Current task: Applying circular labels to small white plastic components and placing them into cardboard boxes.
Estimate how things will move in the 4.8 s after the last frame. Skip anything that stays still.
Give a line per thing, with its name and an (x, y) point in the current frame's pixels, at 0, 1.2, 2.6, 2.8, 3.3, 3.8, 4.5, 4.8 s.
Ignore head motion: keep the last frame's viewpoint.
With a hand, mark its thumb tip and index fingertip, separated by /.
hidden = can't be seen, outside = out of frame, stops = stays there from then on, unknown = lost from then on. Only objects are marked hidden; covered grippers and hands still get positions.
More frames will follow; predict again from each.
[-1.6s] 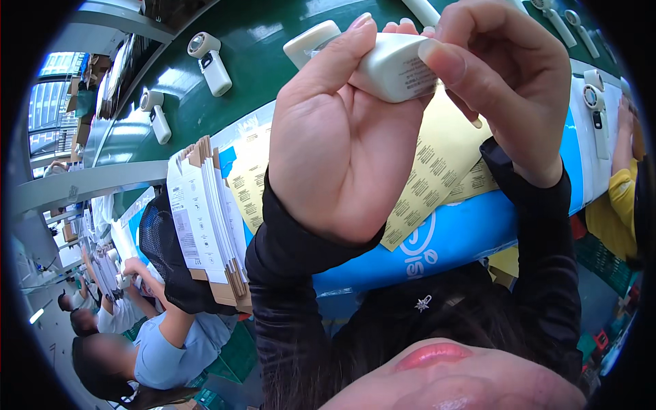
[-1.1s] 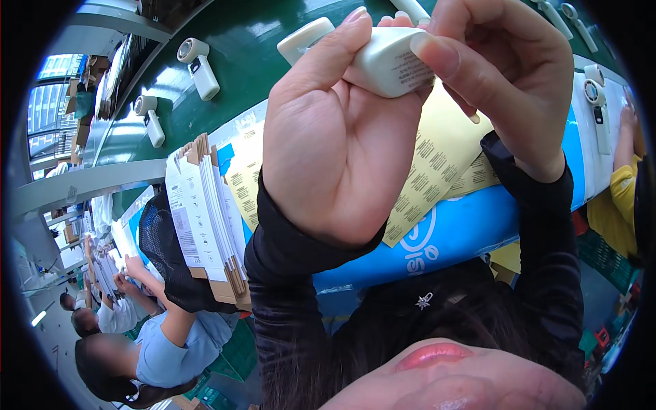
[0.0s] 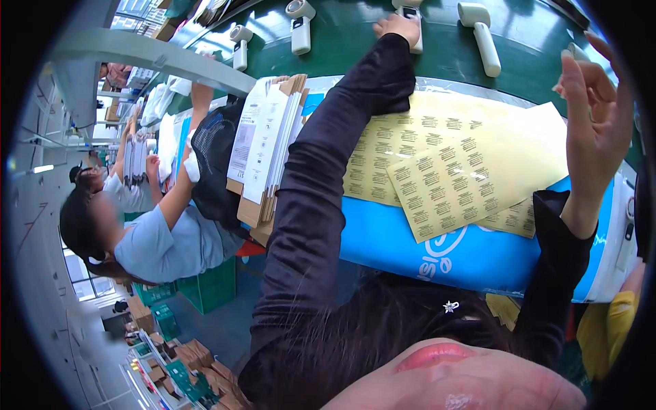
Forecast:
white handheld fan: (408, 18) (354, 49) stops
white handheld fan: (482, 39) (439, 97) (434, 99) (432, 99) (432, 97) (457, 65) (470, 68) (467, 74)
yellow label sheet: (477, 169) (479, 175) (476, 179) (474, 178) (488, 180) (488, 177) (490, 145) (490, 145)
clear printed label: hidden hidden hidden hidden (472, 165) (481, 148) (503, 99) (497, 101)
left hand: (407, 8)/(394, 10) (459, 110)/(459, 89) (454, 102)/(449, 88) (454, 100)/(448, 87) (454, 103)/(450, 90) (462, 55)/(467, 52) (474, 41)/(499, 60) (478, 48)/(500, 64)
right hand: (556, 65)/(571, 38) (475, 138)/(476, 138) (468, 153)/(475, 145) (471, 157)/(476, 150) (476, 174)/(482, 162) (493, 166)/(498, 140) (512, 87)/(522, 79) (507, 88)/(516, 83)

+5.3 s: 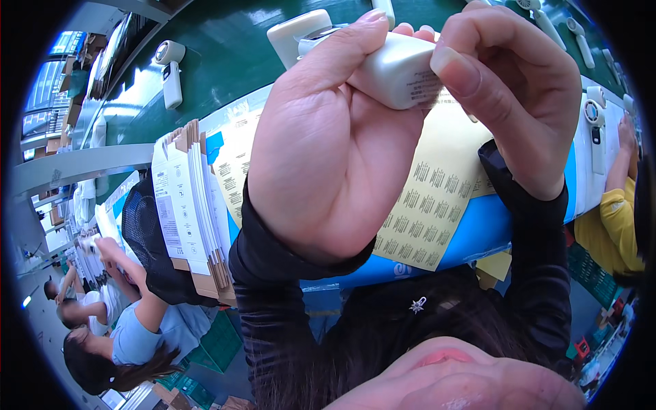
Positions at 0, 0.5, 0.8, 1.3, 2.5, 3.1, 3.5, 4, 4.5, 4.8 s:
white handheld fan: (367, 61) (371, 62) (375, 64) hidden (390, 68) (418, 74) (240, 11) (205, 59) (199, 103) (199, 103)
white handheld fan: (383, 10) (383, 10) (383, 10) (383, 10) (383, 10) (383, 10) (383, 10) (270, 26) (318, 34) (377, 84)
yellow label sheet: (437, 164) (437, 164) (437, 164) (437, 164) (437, 164) (437, 164) (437, 164) (435, 168) (440, 146) (438, 161)
clear printed label: (424, 88) (423, 88) (423, 88) (438, 92) (426, 87) (419, 64) hidden hidden hidden hidden

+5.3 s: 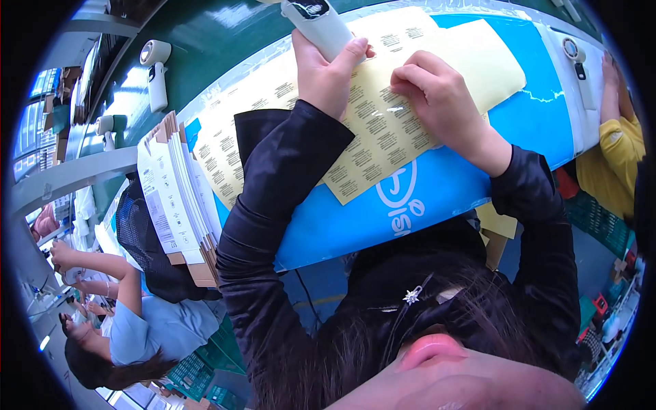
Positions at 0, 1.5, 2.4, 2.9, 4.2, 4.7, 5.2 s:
white handheld fan: (318, 23) outside outside outside (183, 46) stops
white handheld fan: hidden outside outside outside (333, 28) (354, 44) (351, 44)
clear printed label: hidden outside outside (330, 12) hidden hidden hidden
left hand: (363, 43)/(329, 23) outside outside outside (349, 23)/(336, 14) (387, 48)/(363, 30) (385, 49)/(359, 30)
right hand: (399, 83)/(401, 85) outside outside outside (422, 94)/(419, 91) (412, 106)/(406, 99) (410, 109)/(406, 96)

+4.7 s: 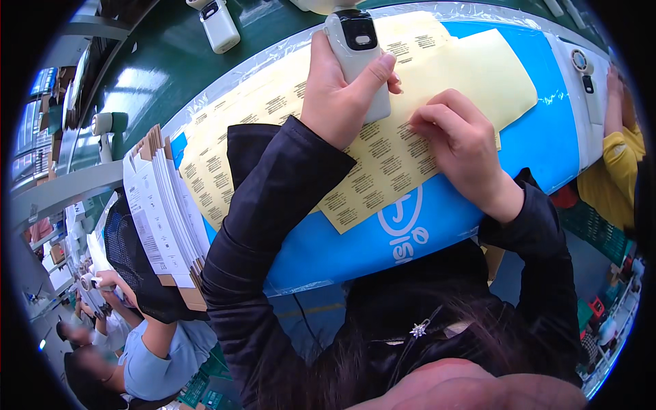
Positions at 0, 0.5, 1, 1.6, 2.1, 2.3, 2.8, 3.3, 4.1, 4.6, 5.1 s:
white handheld fan: (358, 53) (354, 53) (354, 54) (353, 52) (352, 46) (342, 37) outside outside outside outside outside
clear printed label: hidden hidden hidden hidden (411, 138) (405, 118) outside outside (346, 1) (336, 3) outside
left hand: (396, 59)/(368, 35) (393, 59)/(363, 36) (392, 57)/(360, 34) (390, 57)/(362, 37) (388, 58)/(360, 41) (383, 45)/(356, 33) outside outside outside outside outside
right hand: (420, 124)/(414, 116) (417, 127)/(414, 113) (417, 134)/(421, 128) (416, 116)/(417, 113) (428, 136)/(430, 135) (478, 117)/(485, 117) outside outside outside outside outside

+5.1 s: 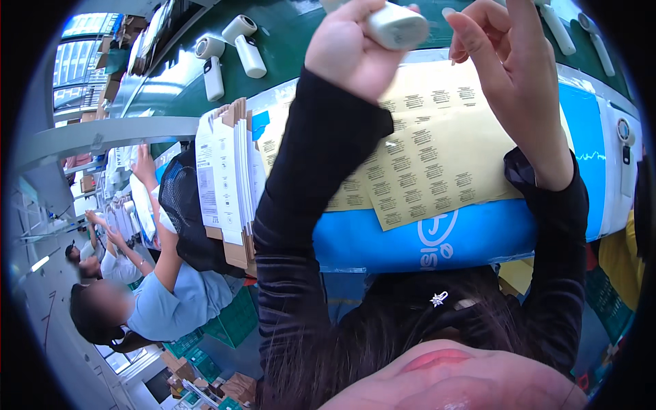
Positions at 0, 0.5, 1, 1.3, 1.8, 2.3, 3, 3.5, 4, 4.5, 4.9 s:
white handheld fan: (381, 20) (239, 40) (228, 62) stops
white handheld fan: (246, 48) (298, 41) (362, 41) (453, 98) (450, 105) (434, 65) (395, 65) (396, 69) (381, 48) (307, 34) (307, 34)
white handheld fan: hidden (320, 33) (320, 33) (320, 33) (320, 33) (320, 33) (320, 33) (320, 33) (320, 33) (264, 15) (250, 25)
yellow label sheet: (459, 159) (459, 159) (459, 159) (479, 160) (474, 161) (462, 156) stops
clear printed label: hidden hidden hidden hidden hidden hidden (429, 83) (430, 86) (414, 62) hidden hidden
left hand: (379, 3)/(381, 2) (248, 39)/(225, 43) (357, 26)/(359, 8) (475, 109)/(462, 86) (475, 113)/(462, 87) (448, 40)/(435, 29) (378, 59)/(395, 46) (375, 66)/(394, 52) (381, 23)/(396, 19) (283, 28)/(260, 29) (263, 25)/(266, 21)
right hand: (445, 44)/(458, 2) (465, 48)/(470, 14) (490, 107)/(490, 102) (474, 171)/(473, 167) (473, 179)/(475, 178) (520, 163)/(540, 139) (437, 71)/(459, 57) (436, 77)/(455, 48) (441, 58)/(453, 25) (449, 58)/(458, 15) (488, 97)/(491, 75)

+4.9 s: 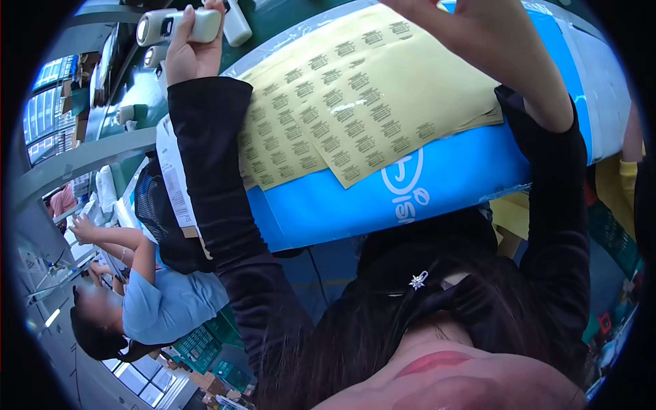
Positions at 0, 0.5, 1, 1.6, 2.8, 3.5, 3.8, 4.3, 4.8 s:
white handheld fan: (181, 27) (371, 53) (378, 60) (378, 59) (370, 52) outside (225, 13) (230, 20) (226, 23)
yellow label sheet: (410, 92) (430, 99) (425, 101) (425, 97) (426, 96) (389, 93) stops
clear printed label: hidden hidden hidden hidden (425, 130) outside (234, 6) (244, 11) (234, 17)
left hand: (191, 23)/(196, 19) (407, 57)/(392, 28) (407, 58)/(388, 29) (407, 57)/(388, 29) (404, 54)/(386, 26) outside outside outside outside
right hand: (410, 14)/outside (439, 127)/(435, 120) (437, 129)/(434, 121) (435, 113)/(430, 106) (434, 124)/(435, 118) outside outside outside (226, 2)/outside

